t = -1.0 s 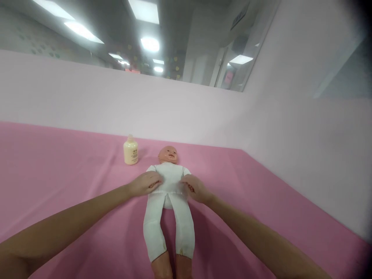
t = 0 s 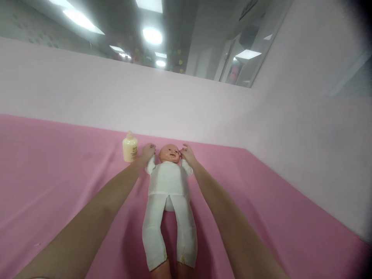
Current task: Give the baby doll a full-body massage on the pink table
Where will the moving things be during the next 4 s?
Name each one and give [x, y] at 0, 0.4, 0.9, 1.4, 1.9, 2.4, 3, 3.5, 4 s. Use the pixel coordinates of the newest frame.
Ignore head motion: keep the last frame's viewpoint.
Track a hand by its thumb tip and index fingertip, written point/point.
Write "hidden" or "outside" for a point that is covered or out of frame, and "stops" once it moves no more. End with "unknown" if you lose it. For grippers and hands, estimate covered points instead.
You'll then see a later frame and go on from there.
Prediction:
left hand: [156, 145]/[157, 146] [160, 188]/[166, 185] [153, 192]/[165, 190] [161, 149]/[161, 150] [156, 151]/[155, 146] [161, 179]/[164, 174] [156, 192]/[162, 185] [152, 192]/[160, 185] [147, 197]/[160, 188]
right hand: [178, 148]/[180, 143] [186, 187]/[175, 183] [189, 192]/[178, 184] [182, 152]/[182, 149] [185, 154]/[185, 152] [185, 184]/[181, 174] [187, 208]/[178, 188] stops

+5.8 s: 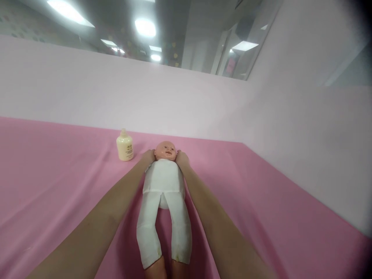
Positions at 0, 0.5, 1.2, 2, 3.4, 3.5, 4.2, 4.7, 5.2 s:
right hand: [174, 156]/[177, 153] [179, 157]/[179, 146] [180, 198]/[172, 181] [179, 157]/[180, 152] [181, 201]/[173, 182] [181, 201]/[173, 182] [181, 153]/[182, 149] [177, 157]/[178, 156] [182, 163]/[182, 158]

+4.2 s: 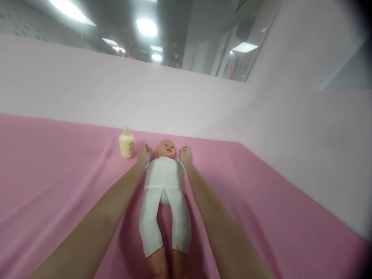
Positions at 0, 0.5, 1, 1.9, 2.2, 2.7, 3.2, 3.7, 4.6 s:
left hand: [150, 148]/[149, 145] [156, 153]/[152, 150] [154, 154]/[149, 139] [148, 186]/[160, 177] [151, 150]/[149, 138] [155, 153]/[153, 151] [153, 151]/[154, 145] [148, 182]/[154, 176] [149, 149]/[148, 139]
right hand: [181, 151]/[182, 147] [177, 155]/[178, 154] [182, 160]/[181, 156] [183, 184]/[176, 175] [184, 152]/[186, 143] [181, 156]/[180, 150] [181, 156]/[180, 148] [182, 187]/[174, 172] [183, 157]/[184, 145]

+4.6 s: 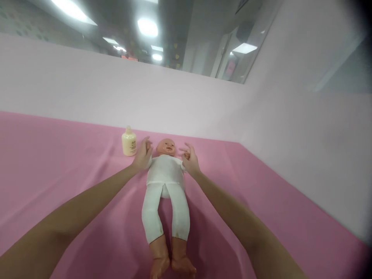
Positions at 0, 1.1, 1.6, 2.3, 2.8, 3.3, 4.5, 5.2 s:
left hand: [151, 148]/[150, 138] [150, 148]/[152, 142] [149, 174]/[157, 173] [150, 167]/[158, 166] [154, 153]/[154, 151] [154, 152]/[155, 151] [154, 183]/[165, 180] [159, 147]/[158, 145]
right hand: [183, 156]/[184, 144] [180, 149]/[177, 144] [181, 181]/[171, 173] [184, 169]/[176, 161] [173, 150]/[174, 150] [178, 153]/[176, 149] [180, 183]/[170, 178] [179, 152]/[177, 149]

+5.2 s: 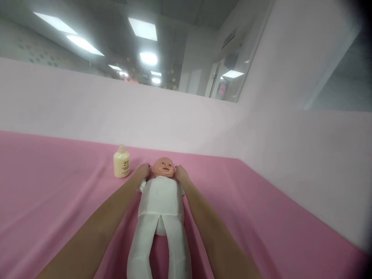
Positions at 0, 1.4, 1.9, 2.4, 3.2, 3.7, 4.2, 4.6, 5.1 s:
left hand: [155, 166]/[153, 163] [140, 220]/[156, 211] [139, 210]/[153, 200] [149, 169]/[148, 165] [150, 173]/[149, 162] [144, 210]/[153, 204] [143, 207]/[148, 199] [149, 164]/[151, 162] [152, 172]/[152, 172]
right hand: [176, 171]/[174, 167] [182, 228]/[171, 207] [183, 206]/[182, 185] [179, 168]/[179, 162] [180, 173]/[181, 167] [182, 222]/[172, 202] [186, 219]/[175, 200] [184, 168]/[182, 162] [178, 171]/[175, 169]

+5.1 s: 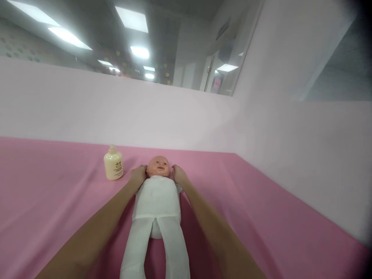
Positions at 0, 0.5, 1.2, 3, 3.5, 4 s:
left hand: [147, 172]/[147, 171] [142, 175]/[143, 164] [139, 210]/[146, 197] [97, 184]/[98, 182] [98, 185]/[99, 183] [104, 184]/[98, 186]
right hand: [174, 169]/[171, 167] [180, 172]/[179, 164] [174, 219]/[165, 205] [188, 221]/[185, 211] [177, 254]/[170, 262] outside

